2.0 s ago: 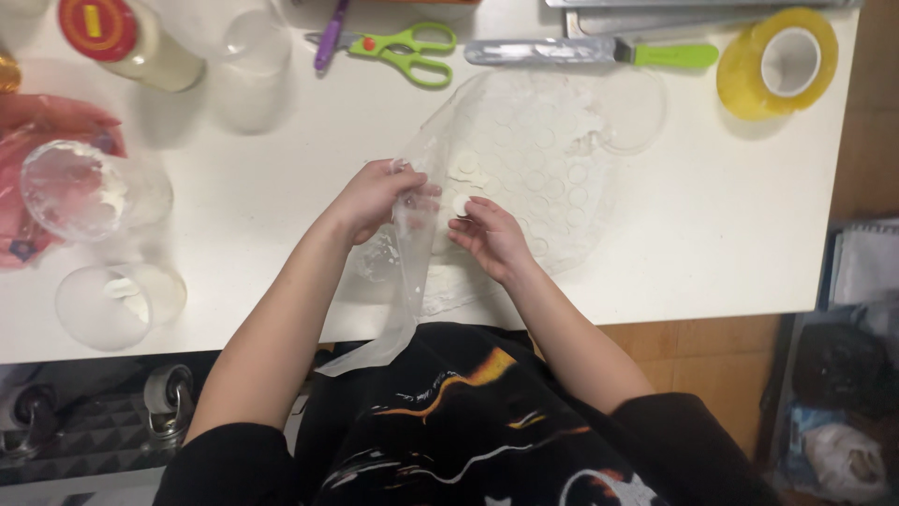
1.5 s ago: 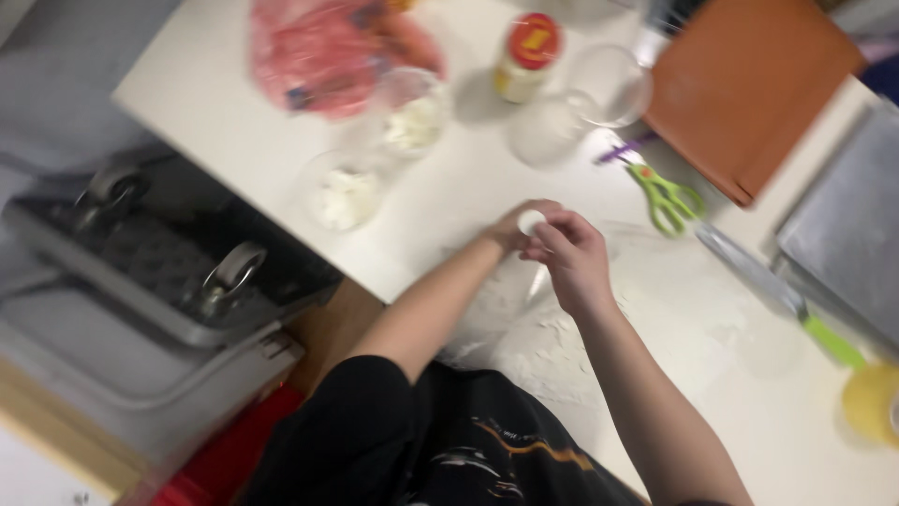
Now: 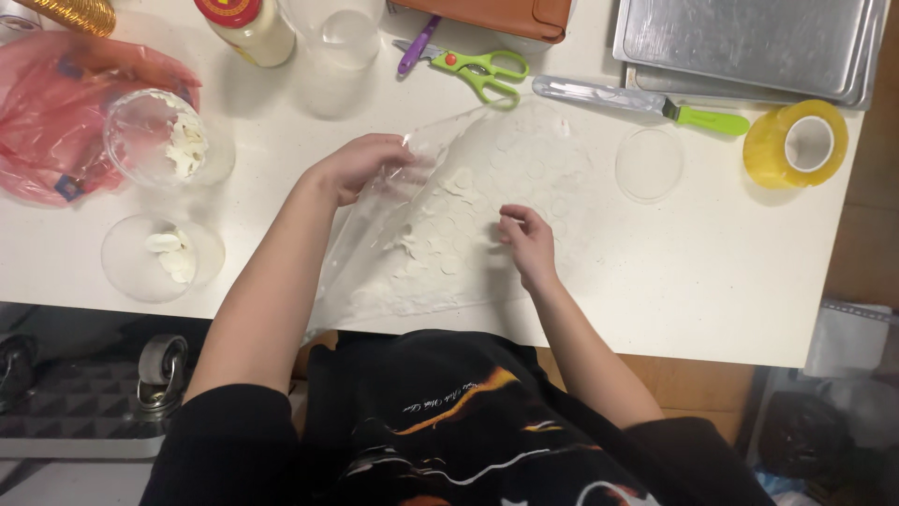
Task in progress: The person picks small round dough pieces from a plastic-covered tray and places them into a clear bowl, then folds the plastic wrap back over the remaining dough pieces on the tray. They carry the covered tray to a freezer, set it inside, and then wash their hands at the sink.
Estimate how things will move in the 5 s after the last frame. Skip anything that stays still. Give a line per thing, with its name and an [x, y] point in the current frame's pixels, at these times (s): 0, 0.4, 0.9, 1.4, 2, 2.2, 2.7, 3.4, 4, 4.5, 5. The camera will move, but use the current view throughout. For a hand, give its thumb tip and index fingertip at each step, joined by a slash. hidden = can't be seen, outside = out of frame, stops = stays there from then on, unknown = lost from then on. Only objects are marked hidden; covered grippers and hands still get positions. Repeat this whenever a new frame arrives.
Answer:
clear plastic sheet with cut white dough: [457, 218] [463, 209] [462, 214] [445, 217] [393, 212] [393, 212] [393, 212] [393, 212] [444, 206] [509, 198] [535, 202]
small round white dough piece: [458, 183] [458, 183] [467, 178] [465, 196] [333, 215] [282, 219] hidden hidden hidden hidden hidden
left hand: [411, 158]/[422, 159] [422, 160]/[436, 160] [411, 150]/[420, 151] [393, 138]/[389, 136] [305, 213]/[313, 218] [255, 217]/[265, 221] [186, 241]/[198, 238] [306, 253]/[286, 220] [366, 195]/[339, 191] [470, 187]/[465, 195] [491, 201]/[485, 208]
right hand: [504, 217]/[500, 209] [472, 188]/[480, 167] [456, 184]/[465, 162] [467, 194]/[468, 189] [345, 205]/[336, 208] [307, 213]/[297, 218] [226, 237]/[230, 239] [467, 246]/[466, 246] [493, 222]/[488, 222] [516, 181]/[481, 180] [491, 212]/[485, 196]

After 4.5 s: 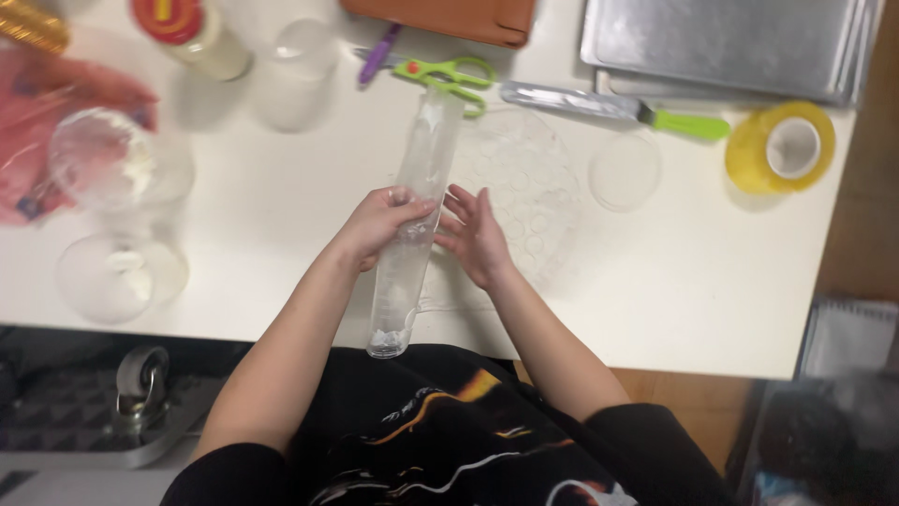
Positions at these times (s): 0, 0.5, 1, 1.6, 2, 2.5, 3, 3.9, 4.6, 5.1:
clear plastic sheet with cut white dough: [471, 211] [508, 211] [502, 210] [499, 210] [464, 218] [434, 210] stops
small round white dough piece: hidden hidden [451, 218] [442, 227] [457, 226] [360, 225] [194, 272] hidden hidden hidden
left hand: [428, 200]/[425, 208] [454, 213]/[449, 220] [448, 214]/[438, 222] [439, 219]/[428, 227] [381, 213]/[374, 220] [307, 220]/[295, 203] [185, 275]/[198, 272] [166, 268]/[169, 269] [266, 296]/[269, 276] [423, 212]/[422, 189]
right hand: [482, 191]/[450, 189] [457, 223]/[453, 206] [452, 220]/[447, 208] [453, 223]/[448, 220] [466, 221]/[462, 218] [365, 217]/[364, 215] [202, 258]/[206, 257] [156, 151]/[166, 150] [449, 228]/[459, 215] [468, 210]/[475, 192]

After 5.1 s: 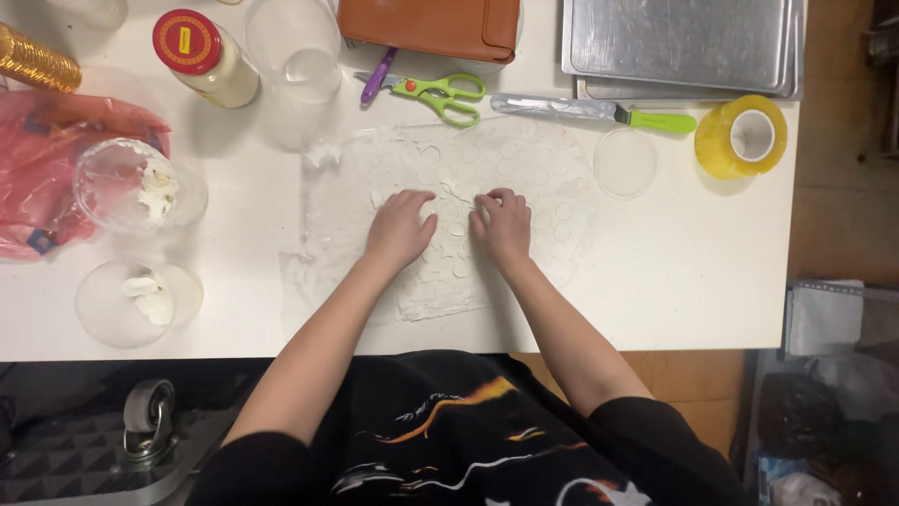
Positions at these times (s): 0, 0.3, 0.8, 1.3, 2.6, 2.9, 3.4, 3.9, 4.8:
left hand: [433, 218]/[431, 196] [458, 208]/[454, 176] [460, 211]/[457, 191] [446, 199]/[455, 188] [370, 233]/[368, 219] [435, 233]/[433, 212] [434, 228]/[434, 225] [436, 262]/[439, 241] [411, 307]/[418, 289]
right hand: [473, 215]/[478, 197] [478, 216]/[484, 191] [477, 215]/[477, 200] [481, 205]/[479, 198] [485, 233]/[489, 224] [488, 223]/[493, 213] [478, 250]/[481, 231] [444, 292]/[446, 257] [438, 311]/[441, 285]

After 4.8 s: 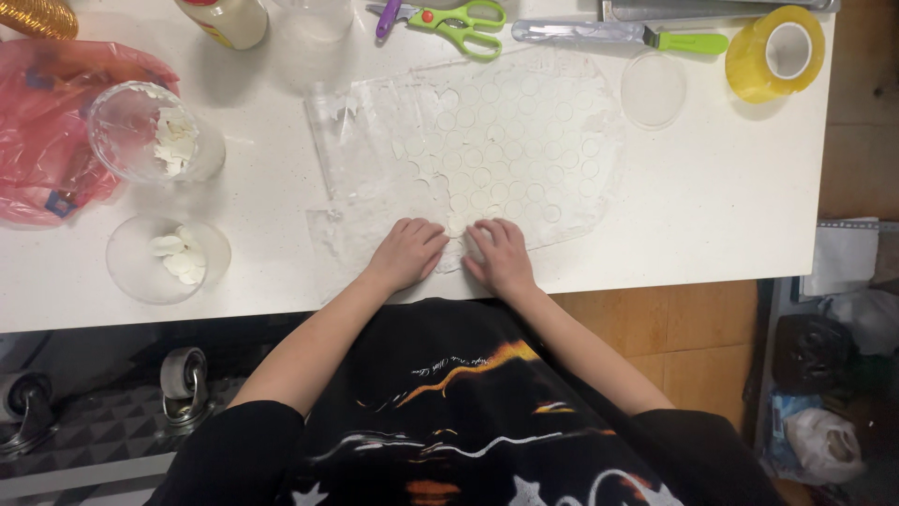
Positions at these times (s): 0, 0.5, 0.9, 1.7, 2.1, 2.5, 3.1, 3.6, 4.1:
small white dough scrap: hidden hidden hidden hidden hidden [494, 217] [245, 137] hidden hidden
left hand: [440, 255]/[446, 236] [448, 286]/[454, 247] [447, 271]/[457, 256] [454, 272]/[461, 253] [456, 268]/[466, 253] [433, 227]/[425, 217] [206, 141]/[191, 133] [173, 135]/[171, 120] [325, 244]/[304, 211]
right hand: [467, 258]/[469, 231] [461, 283]/[466, 252] [470, 274]/[467, 257] [475, 265]/[469, 252] [496, 238]/[498, 228] [494, 221]/[494, 213] [261, 145]/[261, 138] [339, 149]/[331, 141] [469, 262]/[470, 256]

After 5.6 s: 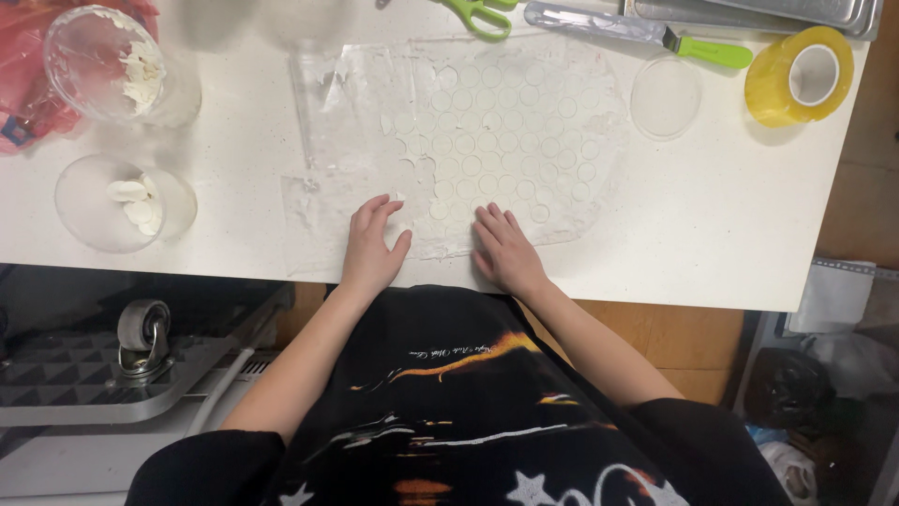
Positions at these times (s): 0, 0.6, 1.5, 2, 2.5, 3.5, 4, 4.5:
small white dough scrap: hidden hidden hidden hidden hidden [481, 253] [510, 236] [336, 125]
left hand: [407, 235]/[399, 205] [398, 248]/[393, 224] [467, 249]/[471, 216] [469, 265]/[477, 232] [466, 276]/[484, 255] [462, 267]/[475, 234] [429, 247]/[429, 216] [283, 232]/[272, 212]
right hand: [476, 252]/[476, 223] [485, 244]/[487, 223] [486, 238]/[487, 225] [507, 238]/[508, 230] [496, 249]/[504, 229] [482, 258]/[483, 250] [512, 233]/[511, 229] [349, 119]/[347, 108]

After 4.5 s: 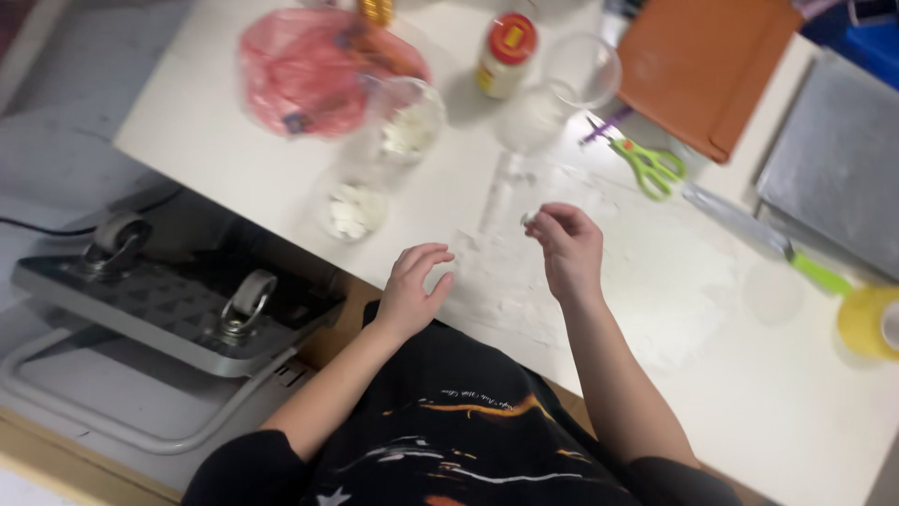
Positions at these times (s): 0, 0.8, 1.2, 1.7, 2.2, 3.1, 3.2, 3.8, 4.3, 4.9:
clear plastic sheet with cut white dough: [604, 267] [604, 267] [604, 267] [565, 271] [586, 267] [601, 265] [593, 266] [607, 268] [604, 263] [612, 266]
left hand: [449, 277]/[448, 259] [411, 276]/[415, 254] [458, 260]/[453, 231] [496, 282]/[484, 250] [541, 286]/[534, 254] [568, 301]/[564, 276] [554, 293]/[551, 269] [486, 244]/[471, 218] [494, 294]/[462, 264] [535, 310]/[539, 301]
right hand: [541, 217]/[543, 210] [497, 215]/[501, 210] [628, 348]/[629, 339] [697, 321]/[697, 334] [689, 343]/[682, 336] [703, 342]/[675, 324] [696, 344]/[675, 337] [718, 338]/[750, 338] [588, 318]/[591, 307] [555, 320]/[548, 308]

